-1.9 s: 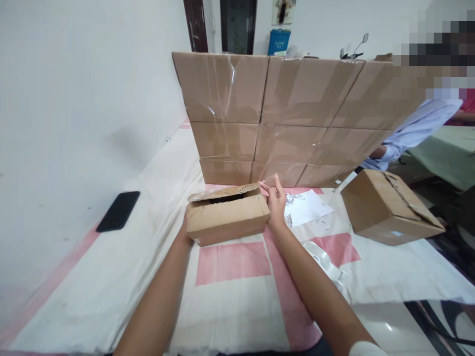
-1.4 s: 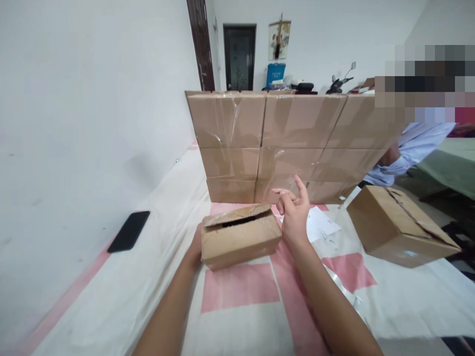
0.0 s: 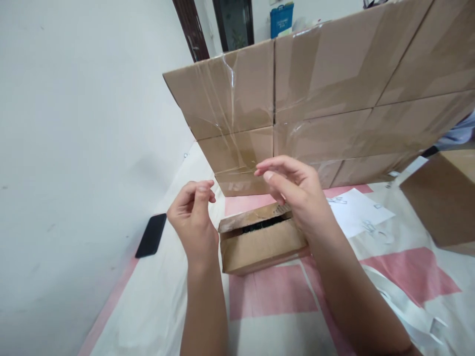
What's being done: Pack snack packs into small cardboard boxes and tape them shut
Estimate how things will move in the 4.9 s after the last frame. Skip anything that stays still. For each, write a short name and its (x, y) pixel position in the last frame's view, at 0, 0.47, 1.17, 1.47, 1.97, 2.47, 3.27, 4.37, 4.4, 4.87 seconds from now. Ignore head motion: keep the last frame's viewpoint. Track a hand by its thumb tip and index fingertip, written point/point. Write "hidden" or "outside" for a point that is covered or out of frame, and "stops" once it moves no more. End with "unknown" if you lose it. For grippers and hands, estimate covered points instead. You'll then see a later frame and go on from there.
small cardboard box with torn top patch: (263, 239) (263, 239) (270, 238) (271, 240) (246, 234) (249, 240) (254, 242) (252, 232) stops
strip of clear tape: (236, 177) (235, 187) (265, 167) (259, 186) (245, 200) (240, 210) (237, 204) (246, 210) (246, 210) (251, 213)
left hand: (203, 183)/(213, 189) (213, 181)/(220, 185) (255, 219)/(261, 208) (257, 223)/(261, 214) (230, 221)/(230, 228) (226, 232)/(230, 244) (232, 198)/(238, 195) (237, 211)/(237, 208) (237, 212)/(237, 208) (236, 211)/(231, 207)
right hand: (262, 175)/(257, 171) (251, 193)/(251, 202) (285, 174)/(291, 189) (265, 189)/(284, 204) (246, 202)/(260, 205) (238, 205)/(255, 205) (244, 202)/(263, 201) (259, 209)/(271, 213) (260, 209)/(269, 213) (266, 213)/(282, 211)

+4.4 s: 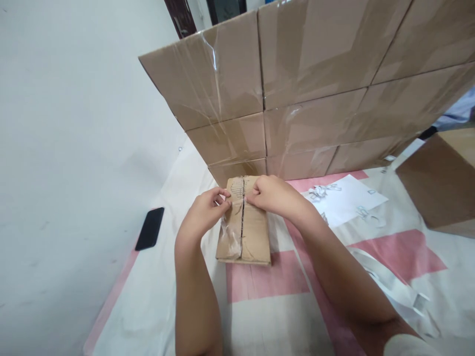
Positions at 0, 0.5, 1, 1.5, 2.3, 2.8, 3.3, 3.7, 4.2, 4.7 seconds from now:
small cardboard box with torn top patch: (244, 222) (244, 220) (244, 221) (246, 222) (247, 224) (248, 226) (247, 227) (252, 228) (269, 242) (282, 246)
white sheet of labels: (345, 200) (345, 200) (345, 200) (345, 200) (338, 208) (329, 202) (333, 208) (332, 201) stops
small white sticker label: hidden hidden hidden hidden hidden hidden hidden (345, 191) (337, 203) (332, 245)
left hand: (230, 202)/(230, 198) (229, 202)/(225, 197) (238, 197)/(231, 199) (235, 203)/(234, 204) (265, 219)/(245, 201) (256, 226)/(245, 193) (256, 226)/(244, 194) (262, 226)/(246, 193) (255, 263)/(282, 229) (277, 267)/(292, 233)
right hand: (252, 198)/(261, 202) (258, 202)/(274, 200) (238, 203)/(253, 166) (256, 200)/(248, 168) (355, 188)/(346, 183) (349, 191)/(345, 188) (349, 192)/(358, 195) (348, 193)/(353, 194) (341, 204)/(343, 203) (336, 251)/(339, 250)

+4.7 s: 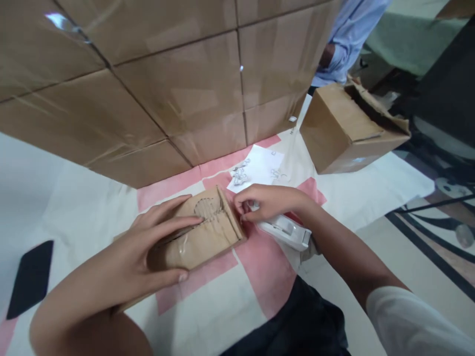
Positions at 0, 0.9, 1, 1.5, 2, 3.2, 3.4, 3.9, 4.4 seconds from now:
small cardboard box with torn top patch: (193, 237) (198, 235) (199, 236) (200, 234) (200, 234) (200, 237) (200, 236) (202, 233) (199, 234)
right hand: (246, 221)/(247, 220) (246, 221)/(251, 218) (247, 221)/(250, 218) (247, 219)/(249, 216) (249, 207)/(250, 207) (243, 216)/(248, 200) (239, 215)/(248, 198) (238, 211)/(248, 197) (243, 218)/(231, 191)

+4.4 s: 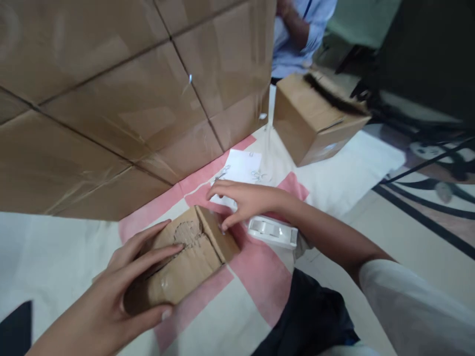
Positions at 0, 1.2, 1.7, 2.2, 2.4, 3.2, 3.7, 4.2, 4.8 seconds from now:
small cardboard box with torn top patch: (182, 261) hidden (370, 154) (313, 162) (302, 134) (329, 127) (346, 122) (326, 112) (306, 103)

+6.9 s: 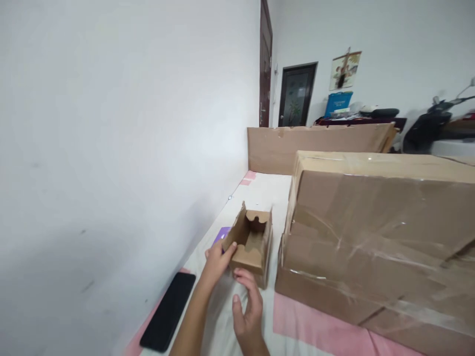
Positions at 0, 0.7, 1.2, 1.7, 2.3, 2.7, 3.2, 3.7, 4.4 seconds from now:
small cardboard box with notched flaps: (251, 243) (250, 244) (246, 266) hidden hidden hidden hidden hidden hidden
purple snack pack: (221, 237) (224, 243) (222, 248) hidden hidden hidden hidden hidden hidden
left hand: (231, 244)/(232, 240) (214, 249)/(209, 238) (216, 265)/(214, 244) unknown
right hand: (238, 296)/(237, 283) (239, 251)/(254, 237) (235, 270)/(241, 247) unknown

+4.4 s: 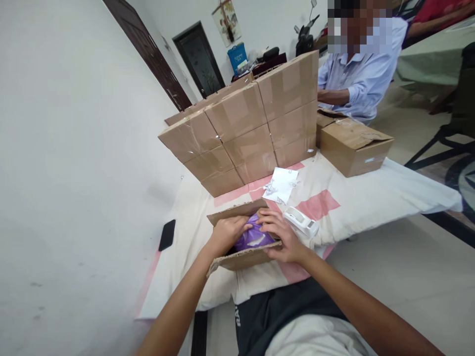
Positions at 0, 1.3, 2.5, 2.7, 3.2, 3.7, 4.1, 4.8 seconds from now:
purple snack pack: (252, 234) (235, 230) (231, 228) (224, 228) (224, 228) (229, 231) (233, 230) (246, 243)
left hand: (251, 225)/(251, 224) (227, 215)/(236, 212) (219, 235)/(228, 201) (214, 227)/(231, 206) (215, 220)/(232, 207) (228, 230)/(239, 214) (230, 217)/(235, 209) (243, 230)/(247, 225)
right hand: (263, 248)/(258, 232) (269, 244)/(263, 232) (270, 244)/(268, 242) (269, 246)/(270, 247) (269, 244)/(265, 236) (267, 244)/(263, 234) (267, 246)/(265, 244) (265, 250)/(263, 248)

